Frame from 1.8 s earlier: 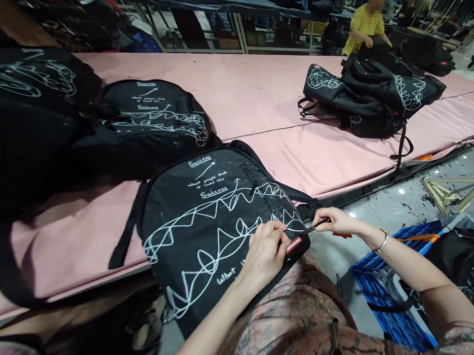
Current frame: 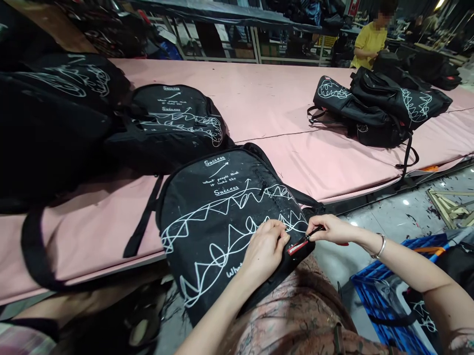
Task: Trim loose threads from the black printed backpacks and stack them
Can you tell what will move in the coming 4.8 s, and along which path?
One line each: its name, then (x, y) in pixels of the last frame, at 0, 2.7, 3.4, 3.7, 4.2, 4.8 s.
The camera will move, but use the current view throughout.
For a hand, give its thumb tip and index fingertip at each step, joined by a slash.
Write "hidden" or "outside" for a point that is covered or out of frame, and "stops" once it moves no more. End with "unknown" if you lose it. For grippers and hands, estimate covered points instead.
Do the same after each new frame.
black backpack with white scribble print: (233, 227) (180, 216) (229, 219) (211, 228) (198, 234) (201, 233)
black thread snips with red ribbon: (314, 233) (210, 284) (255, 267) (237, 261) (193, 279) (189, 283)
left hand: (286, 234)/(288, 243) (278, 283)/(280, 263) (125, 290)/(138, 279) (106, 314)/(120, 283) (133, 321)/(116, 302) (138, 319)/(129, 298)
right hand: (310, 240)/(308, 239) (222, 258)/(172, 248) (253, 271)/(246, 270) (238, 269)/(234, 258) (196, 286)/(191, 281) (185, 294)/(182, 286)

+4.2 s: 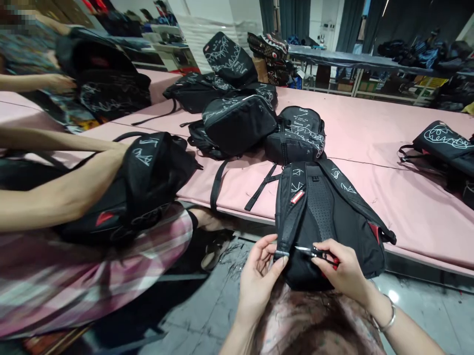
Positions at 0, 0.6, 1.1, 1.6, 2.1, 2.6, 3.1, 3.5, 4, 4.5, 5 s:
black thread snips with red ribbon: (315, 252) (311, 254) (307, 253) (307, 223) (298, 223) (289, 222) (289, 243) (284, 245) (288, 238) (294, 247) (304, 244)
left hand: (286, 258)/(275, 239) (287, 259)/(278, 240) (290, 261)/(280, 242) (282, 256)/(277, 242) (252, 237)/(254, 238) (275, 253)/(272, 243) (270, 253)/(272, 249) (272, 254)/(273, 251) (281, 262)/(278, 252) (276, 265)/(267, 251) (277, 261)/(268, 249)
right hand: (316, 259)/(313, 253) (309, 261)/(306, 253) (304, 260)/(301, 254) (308, 235)/(305, 236) (287, 229)/(295, 236) (282, 227)/(286, 228) (293, 247)/(289, 242) (289, 248)/(285, 246) (278, 242)/(281, 234) (282, 247)/(284, 250) (295, 246)/(296, 249)

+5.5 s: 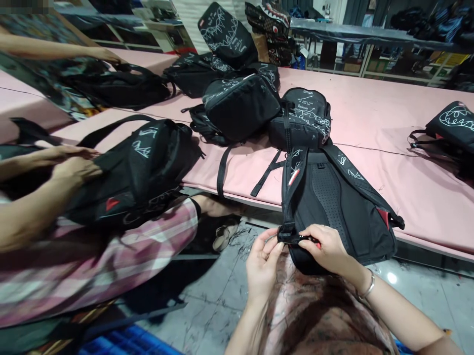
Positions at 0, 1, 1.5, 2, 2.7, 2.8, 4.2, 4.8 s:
black backpack with white scribble print: (333, 207) (334, 210) (335, 211) (334, 211) (337, 209) (337, 209) (324, 213) (329, 215)
black thread snips with red ribbon: (304, 239) (298, 206) (310, 225) (310, 261) (318, 255) (317, 256) (405, 229) (375, 244)
right hand: (301, 239)/(300, 241) (286, 209)/(296, 219) (304, 229)/(303, 224) (317, 263)/(313, 262) (326, 261)/(318, 254) (325, 262)/(318, 255) (390, 235)/(385, 230) (356, 250)/(356, 241)

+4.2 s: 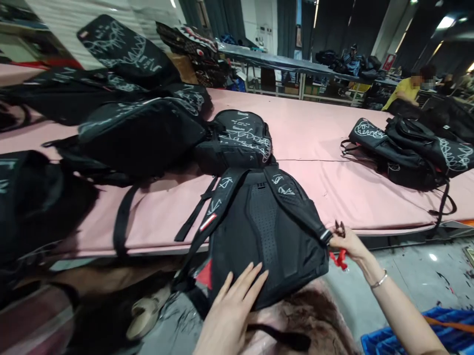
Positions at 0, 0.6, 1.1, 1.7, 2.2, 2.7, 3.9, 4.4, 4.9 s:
black thread snips with red ribbon: (339, 231) (313, 257) (313, 242) (312, 239) (321, 254) (309, 267) (311, 236) (339, 264) (335, 244)
left hand: (248, 305)/(273, 277) (294, 251)/(296, 253) (291, 248)/(293, 251) (298, 245)/(295, 251) (284, 231)/(290, 241) (292, 230)/(287, 238) (298, 234)/(291, 244) (296, 231)/(291, 239) (303, 290)/(315, 276)
right hand: (327, 242)/(326, 237) (294, 270)/(297, 259) (314, 245)/(314, 240) (311, 241)/(313, 238) (310, 258)/(310, 252) (312, 259)/(309, 249) (315, 237)/(314, 235) (331, 267)/(336, 266) (326, 246)/(337, 258)

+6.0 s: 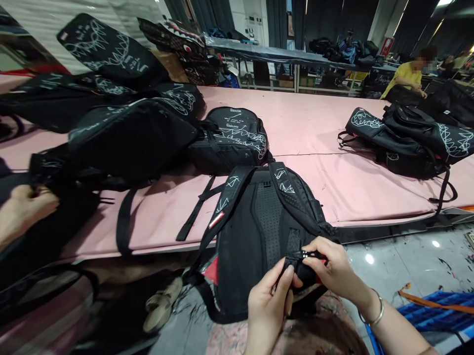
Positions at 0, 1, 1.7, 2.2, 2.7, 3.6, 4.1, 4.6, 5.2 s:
black backpack with white scribble print: (267, 237) (272, 235) (269, 235) (265, 239) (264, 239) (254, 238) (252, 232) (257, 230) (252, 230)
black thread snips with red ribbon: (307, 254) (304, 239) (302, 258) (305, 229) (237, 219) (235, 209) (249, 210) (254, 213) (251, 212)
left hand: (294, 268)/(294, 257) (290, 271)/(290, 262) (285, 270)/(286, 264) (231, 234)/(236, 225) (221, 226)/(228, 227) (203, 223)/(204, 216) (235, 224)/(239, 220) (240, 224)/(244, 218) (236, 224)/(241, 216)
right hand: (306, 258)/(304, 256) (299, 245)/(300, 241) (308, 262)/(302, 260) (301, 234)/(299, 230) (236, 218)/(240, 216) (230, 204)/(239, 209) (250, 212)/(254, 215) (249, 213)/(252, 216) (245, 214)/(248, 214)

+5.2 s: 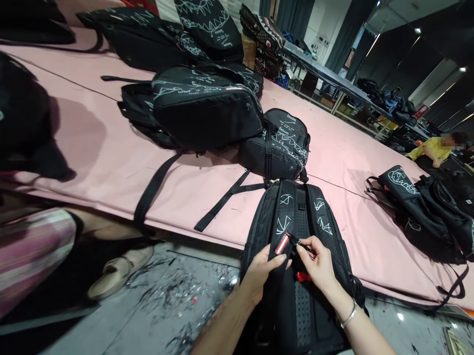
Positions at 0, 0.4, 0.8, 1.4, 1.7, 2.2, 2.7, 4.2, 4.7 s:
black backpack with white scribble print: (300, 268) (297, 267) (291, 264) (284, 261) (284, 261) (284, 263) (280, 267) (275, 261) (276, 265)
black thread snips with red ribbon: (304, 247) (305, 242) (295, 225) (288, 219) (287, 220) (281, 224) (272, 235) (268, 224) (271, 224)
left hand: (289, 256)/(287, 243) (284, 256)/(285, 245) (268, 258)/(273, 246) (261, 256)/(266, 250) (261, 257)/(268, 249) (266, 256)/(270, 248) (268, 257)/(268, 250) (246, 246)/(258, 231) (231, 226)/(262, 231)
right hand: (300, 248)/(298, 247) (300, 244)/(300, 244) (295, 229)/(293, 226) (287, 225)/(285, 222) (286, 227)/(284, 223) (279, 233)/(278, 229) (270, 244)/(269, 240) (269, 227)/(265, 223) (270, 230)/(265, 227)

